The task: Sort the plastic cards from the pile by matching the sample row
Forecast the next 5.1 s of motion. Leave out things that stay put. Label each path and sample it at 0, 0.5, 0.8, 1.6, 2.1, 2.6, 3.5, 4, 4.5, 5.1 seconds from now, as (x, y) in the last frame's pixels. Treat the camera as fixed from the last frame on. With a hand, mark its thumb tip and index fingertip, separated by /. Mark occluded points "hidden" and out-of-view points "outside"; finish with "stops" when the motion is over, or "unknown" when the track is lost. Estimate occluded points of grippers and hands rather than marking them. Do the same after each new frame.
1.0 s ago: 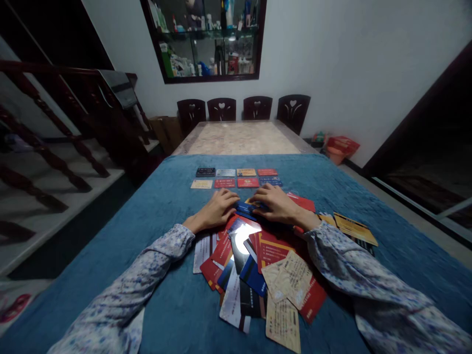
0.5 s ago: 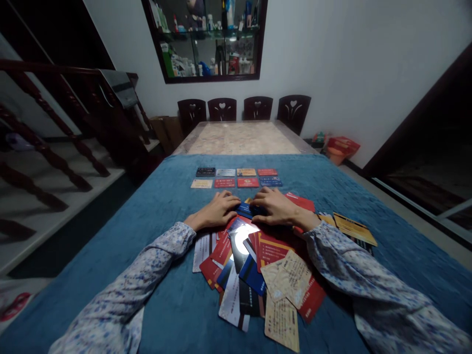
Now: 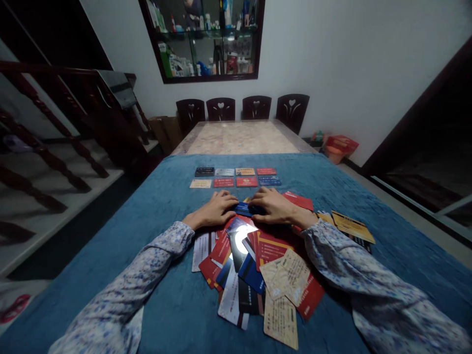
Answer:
blue plastic card: (243, 207) (244, 207) (243, 203) (240, 197) (241, 198) (241, 196) (242, 195) (242, 195) (247, 193) (263, 183)
left hand: (235, 213)/(241, 207) (236, 208)/(240, 208) (233, 204)/(238, 207) (228, 201)/(236, 192) (229, 202)/(235, 194) (229, 202)/(237, 191) (232, 203)/(236, 186) (232, 203)/(237, 187) (235, 201)/(240, 189) (252, 191)/(256, 182)
right hand: (252, 218)/(249, 210) (253, 209)/(251, 210) (254, 203)/(249, 204) (254, 196)/(249, 193) (256, 200)/(249, 192) (255, 202)/(246, 189) (254, 203)/(249, 187) (255, 202)/(250, 189) (256, 201)/(253, 188) (274, 191)/(269, 183)

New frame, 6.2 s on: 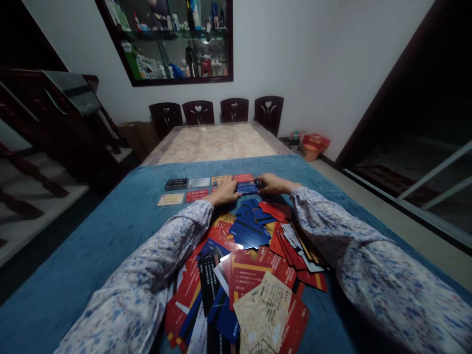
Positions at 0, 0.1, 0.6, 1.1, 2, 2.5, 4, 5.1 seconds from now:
left hand: (240, 195)/(239, 188) (240, 195)/(239, 188) (240, 194)/(238, 189) (240, 194)/(238, 190) (238, 196)/(240, 189) (233, 198)/(237, 192) (234, 233)/(244, 222) (232, 231)/(240, 227)
right hand: (259, 192)/(252, 184) (259, 192)/(252, 185) (259, 193)/(253, 188) (259, 191)/(253, 189) (259, 192)/(252, 187) (261, 191)/(254, 184) (253, 239)/(250, 227) (255, 234)/(252, 233)

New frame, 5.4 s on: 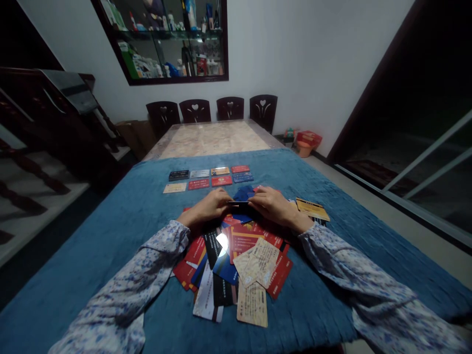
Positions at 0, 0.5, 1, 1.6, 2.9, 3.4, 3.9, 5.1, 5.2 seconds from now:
blue plastic card: (240, 205) (241, 201) (242, 200) (247, 192) (239, 199) (237, 197) stops
left hand: (229, 206)/(236, 208) (229, 204)/(232, 205) (228, 204)/(231, 206) (233, 202)/(235, 199) (227, 198)/(230, 198) (225, 200)/(229, 192) stops
right hand: (248, 203)/(248, 208) (251, 202)/(244, 200) (252, 202)/(251, 202) (251, 188)/(247, 186) (250, 196)/(245, 196) (250, 197)/(244, 192) (251, 199)/(243, 189) (250, 203)/(245, 191) (249, 203)/(245, 191)

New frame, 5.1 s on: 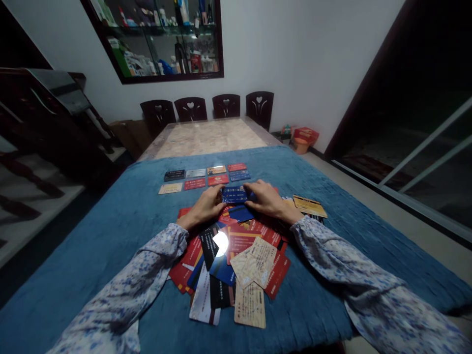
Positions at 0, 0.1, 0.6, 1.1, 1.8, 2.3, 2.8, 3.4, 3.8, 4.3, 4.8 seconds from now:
blue plastic card: (234, 195) (234, 194) (238, 188) (239, 177) (239, 172) stops
left hand: (226, 203)/(228, 188) (225, 204)/(228, 190) (227, 200)/(229, 189) (231, 189)/(232, 179) (232, 183)/(231, 176) (232, 183)/(231, 177) (233, 183)/(230, 178) (233, 182)/(231, 178) (233, 181)/(231, 177) (236, 179)/(237, 174) (248, 186)/(251, 177)
right hand: (247, 202)/(241, 190) (246, 202)/(241, 190) (250, 196)/(244, 187) (251, 186)/(245, 178) (249, 178)/(244, 173) (249, 179)/(244, 174) (249, 179)/(245, 177) (249, 179)/(246, 178) (249, 179)/(243, 173) (256, 175)/(249, 172) (263, 179)/(259, 177)

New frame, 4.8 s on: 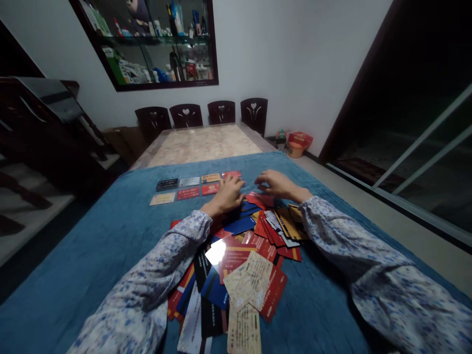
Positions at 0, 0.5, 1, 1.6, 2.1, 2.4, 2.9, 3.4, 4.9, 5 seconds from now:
red plastic card: (260, 200) (260, 200) (259, 200) (258, 200) (258, 200) (261, 198) (261, 196) (260, 189) (254, 192) (254, 192)
left hand: (244, 195)/(246, 186) (251, 205)/(257, 196) (252, 206)/(255, 205) (252, 206)/(253, 207) (252, 204)/(249, 208) (251, 199)/(249, 202) (249, 195)/(251, 200) (247, 195)/(252, 197) (242, 194)/(245, 194) (242, 194)/(245, 195)
right hand: (258, 187)/(254, 186) (263, 201)/(261, 194) (263, 208)/(263, 205) (261, 208)/(261, 205) (261, 207)/(259, 204) (268, 203)/(261, 202) (269, 199)/(264, 198) (268, 188)/(264, 187) (263, 191)/(257, 189) (263, 189)/(256, 189)

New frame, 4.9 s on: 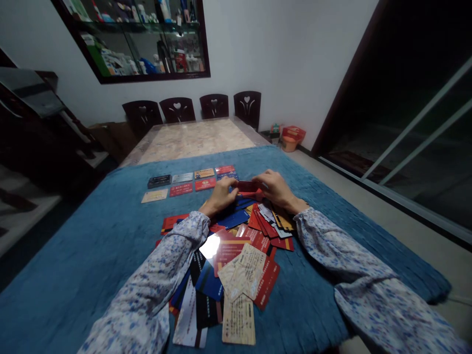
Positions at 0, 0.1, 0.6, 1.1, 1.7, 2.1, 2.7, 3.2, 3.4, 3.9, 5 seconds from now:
red plastic card: (247, 186) (247, 186) (247, 187) (246, 185) (245, 184) (245, 184) (235, 184) (218, 185) (212, 185) (207, 184) (206, 184)
left hand: (235, 188)/(238, 189) (236, 189)/(238, 189) (233, 192)/(240, 182) (233, 193)/(239, 182) (234, 193)/(238, 176) (234, 192)/(237, 179) (224, 194)/(227, 182) (208, 193)/(210, 184) (204, 194)/(206, 184) (200, 192)/(201, 184) (199, 193)/(200, 188)
right hand: (256, 184)/(250, 183) (256, 183)/(249, 183) (257, 189)/(250, 181) (256, 191)/(249, 180) (256, 190)/(251, 176) (255, 190)/(251, 176) (244, 192)/(242, 180) (227, 191)/(225, 183) (223, 190)/(220, 182) (216, 189)/(214, 179) (217, 189)/(216, 184)

